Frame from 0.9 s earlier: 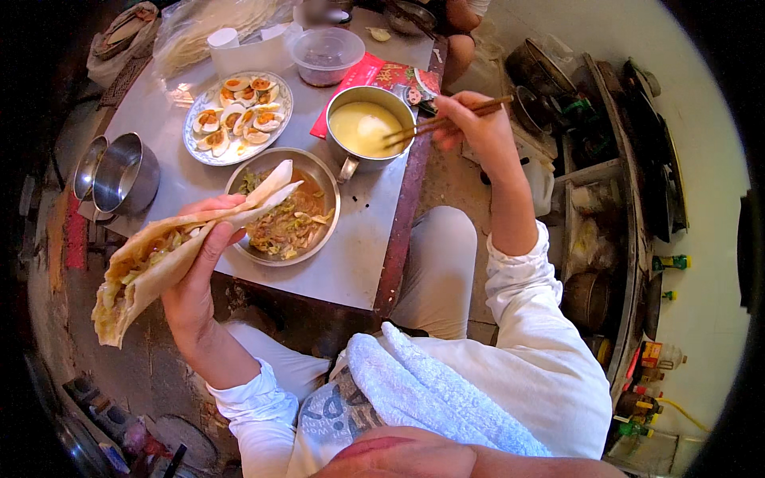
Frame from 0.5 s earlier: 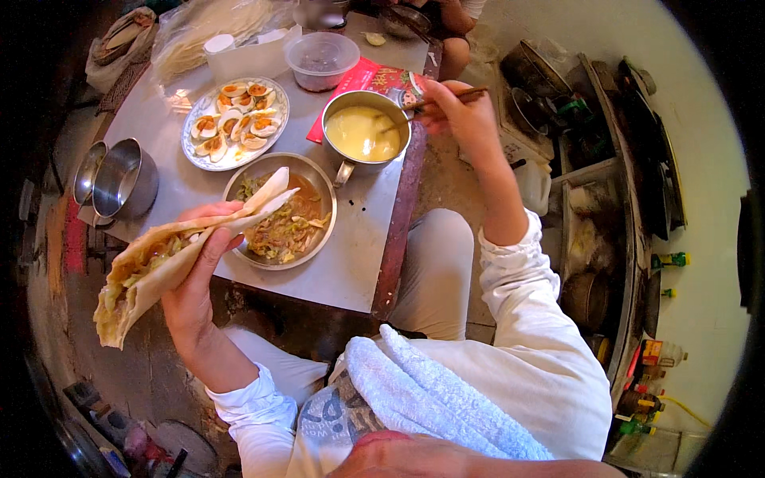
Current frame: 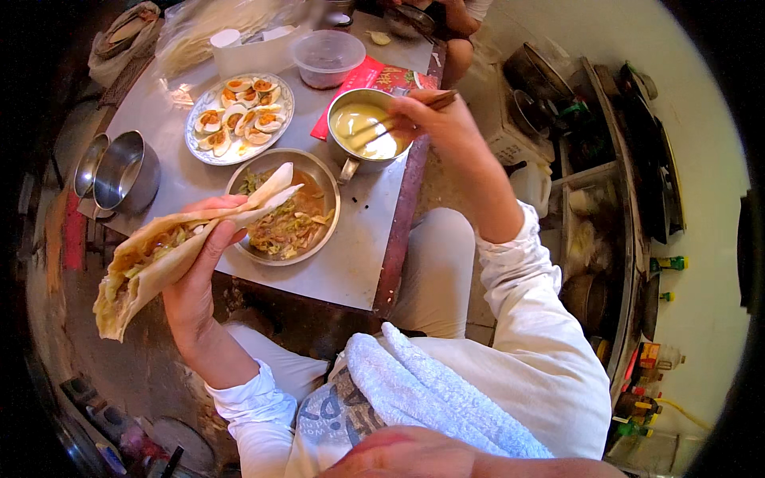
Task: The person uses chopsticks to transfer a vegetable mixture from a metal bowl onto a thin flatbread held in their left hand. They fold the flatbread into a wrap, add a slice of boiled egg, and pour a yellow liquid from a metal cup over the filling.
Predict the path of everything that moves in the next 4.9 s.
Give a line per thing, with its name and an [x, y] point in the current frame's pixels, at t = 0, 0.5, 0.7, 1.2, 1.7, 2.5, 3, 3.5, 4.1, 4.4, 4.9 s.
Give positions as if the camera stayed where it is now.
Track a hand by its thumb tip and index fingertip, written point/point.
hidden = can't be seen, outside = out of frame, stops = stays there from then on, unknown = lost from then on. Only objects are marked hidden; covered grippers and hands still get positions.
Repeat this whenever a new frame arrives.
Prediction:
filled flatbread wrap: [173, 247] [173, 246] [171, 248] [168, 247] [166, 249] [162, 246] [156, 244] [157, 240] [157, 245] [159, 245] [153, 250]
pair of wooden chopsticks: [404, 117] [423, 97] [412, 116] [409, 99] [413, 111] [465, 108] [453, 128] [373, 181] [407, 295] [435, 313] [390, 249]
left hand: [227, 225]/[226, 204] [228, 224]/[228, 202] [226, 224]/[227, 205] [224, 223]/[224, 203] [221, 226]/[220, 206] [208, 220]/[209, 199] [202, 223]/[206, 200] [196, 221]/[198, 201] [198, 223]/[202, 203] stops
right hand: [400, 95]/[397, 109] [412, 82]/[410, 97] [403, 91]/[401, 104] [404, 85]/[400, 94] [408, 88]/[405, 103] [503, 100]/[484, 99] [504, 121]/[483, 122] [434, 148]/[412, 160] [456, 148]/[444, 173] [445, 199]/[434, 248] [397, 168]/[376, 176]

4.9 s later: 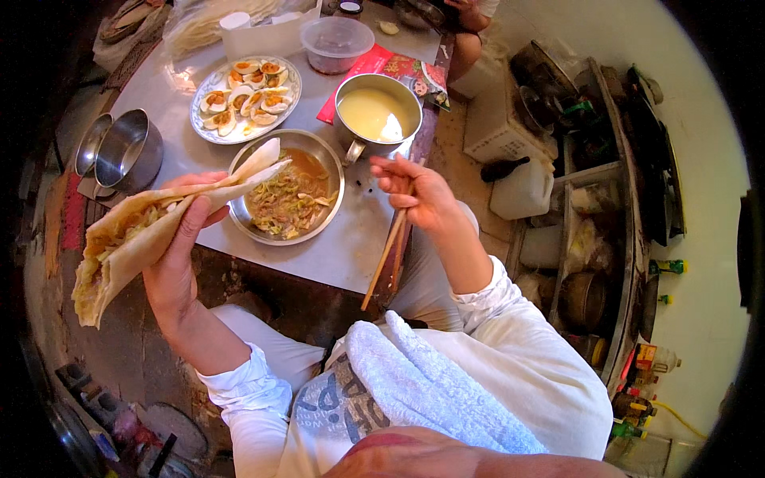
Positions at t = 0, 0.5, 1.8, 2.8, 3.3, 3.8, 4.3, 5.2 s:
filled flatbread wrap: [153, 222] [149, 226] [147, 222] [139, 222] [136, 222] [133, 228] stops
pair of wooden chopsticks: [392, 234] [382, 229] [445, 194] [426, 164] [422, 161] [416, 158] [415, 158] [447, 171]
metal cup with handle: [377, 114] [381, 115] [394, 116] [359, 132] [353, 131] [345, 128] [342, 126] [342, 104]
left hand: [201, 200]/[204, 180] [195, 205]/[201, 185] [186, 199]/[191, 179] [186, 200]/[187, 179] [184, 198]/[185, 177] [180, 202]/[182, 181] [180, 201]/[182, 181] [173, 203]/[176, 180]
right hand: [401, 154]/[380, 161] [380, 160]/[372, 162] [421, 157]/[437, 171] [399, 171]/[407, 181] [396, 170]/[412, 179] [390, 166]/[410, 176] [389, 166]/[411, 171] [412, 144]/[426, 157]

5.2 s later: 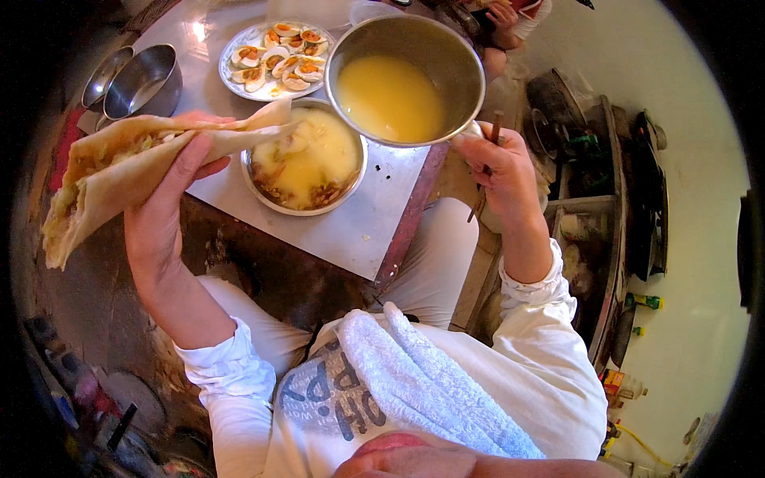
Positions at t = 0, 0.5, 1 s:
filled flatbread wrap: [141, 157] [147, 155] [174, 147]
pair of wooden chopsticks: [486, 168] [486, 168] [518, 150]
right hand: [460, 137]/[469, 151] [458, 141]/[464, 154] [486, 146]/[469, 138]

